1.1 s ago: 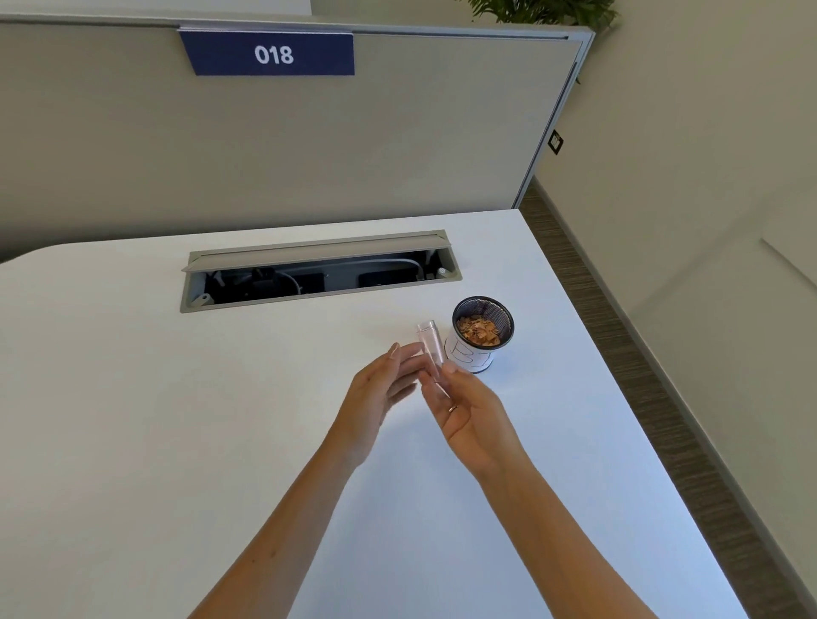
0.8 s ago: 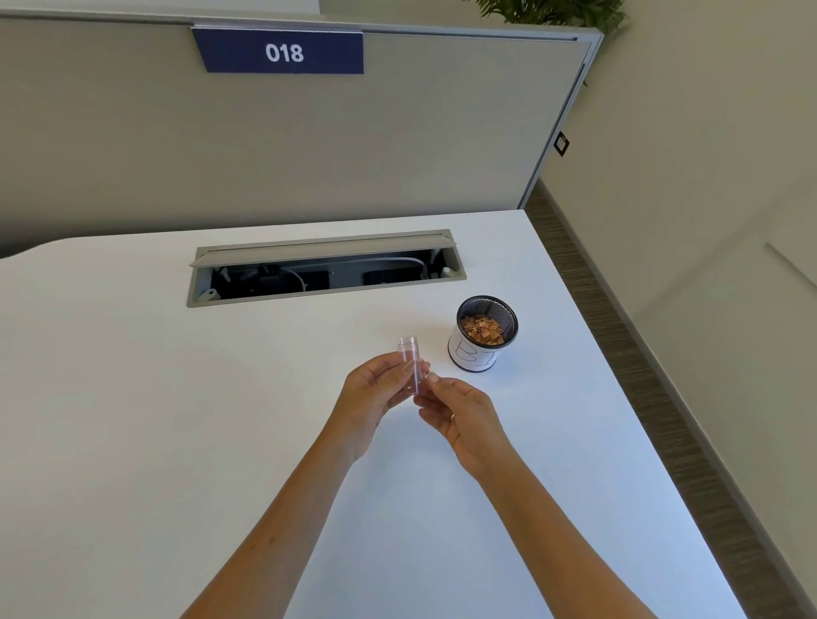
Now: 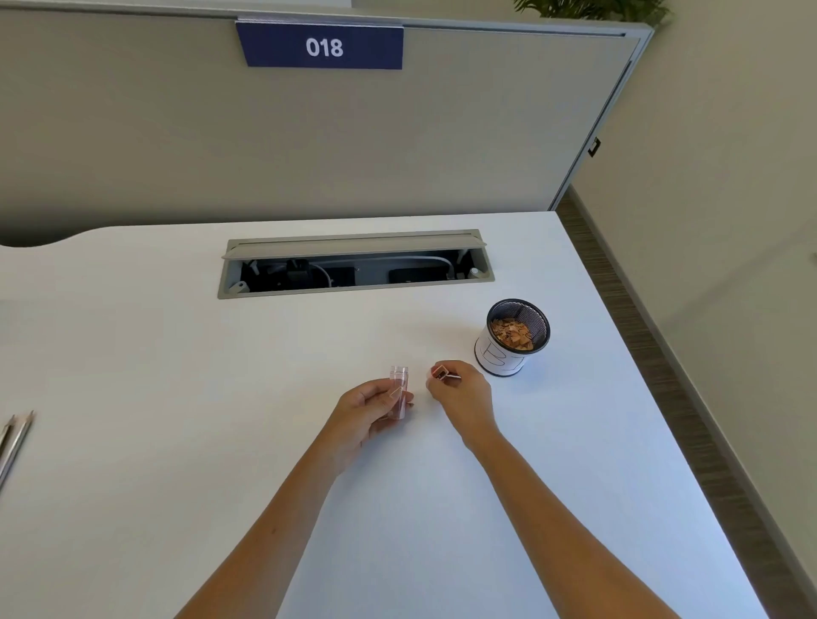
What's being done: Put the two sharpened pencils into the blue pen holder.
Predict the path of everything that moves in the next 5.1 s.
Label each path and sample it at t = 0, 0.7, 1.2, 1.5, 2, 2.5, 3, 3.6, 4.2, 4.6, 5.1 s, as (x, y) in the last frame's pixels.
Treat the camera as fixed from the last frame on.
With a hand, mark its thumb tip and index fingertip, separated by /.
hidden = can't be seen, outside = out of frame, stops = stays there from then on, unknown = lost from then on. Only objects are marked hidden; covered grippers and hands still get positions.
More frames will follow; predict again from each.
clear pencil sharpener container: (400, 391) (372, 398) (283, 418) (198, 439) (71, 470) (34, 475) (217, 429) (246, 434) stops
pink pencil sharpener lid: (442, 374) (396, 391) (298, 416) (204, 435) (61, 440) (26, 446) (209, 411) (238, 414) stops
black and gold pencil: (4, 437) (4, 437) (4, 437) (4, 437) (4, 437) (4, 437) (4, 437) (4, 437) (4, 437) (4, 437) outside
silver and black pencil: (13, 457) (13, 457) (13, 457) (13, 457) (13, 457) (13, 457) (13, 457) (13, 457) (13, 457) (13, 457) outside
left hand: (398, 392)/(407, 387) (356, 397)/(375, 401) (266, 411)/(290, 420) (177, 429)/(218, 443) (57, 450)/(127, 456) (15, 457)/(64, 476) (152, 493)/(167, 465) (160, 494)/(165, 456) outside outside outside
right hand: (432, 381)/(430, 374) (392, 392)/(384, 379) (294, 418)/(294, 398) (201, 439)/(207, 414) (35, 476)/(60, 427) (4, 473)/(32, 432) (199, 430)/(220, 420) (215, 429)/(264, 413) (28, 457)/(47, 445) outside outside

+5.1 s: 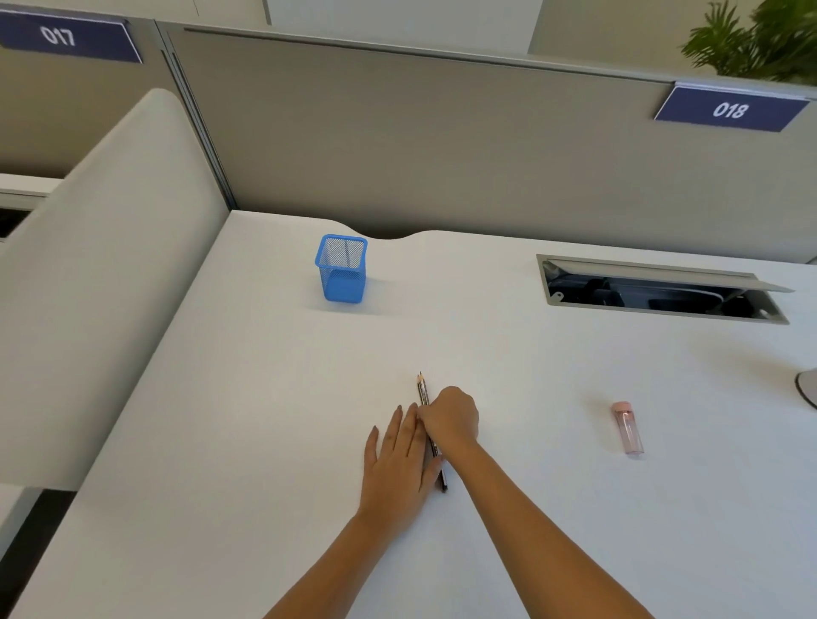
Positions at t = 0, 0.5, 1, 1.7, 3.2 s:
black and gold pencil: (430, 434) (376, 348) (295, 220) (304, 211) (344, 257)
silver and black pencil: (434, 433) (383, 347) (364, 195) (355, 248) (349, 256)
left hand: (433, 446)/(425, 436) (371, 347)/(379, 344) (298, 224)/(298, 223) (308, 213)/(304, 210) (332, 243)/(329, 241)
right hand: (426, 411)/(437, 416) (372, 324)/(377, 333) (367, 181)/(372, 187) (349, 237)/(358, 239) (358, 244)/(368, 237)

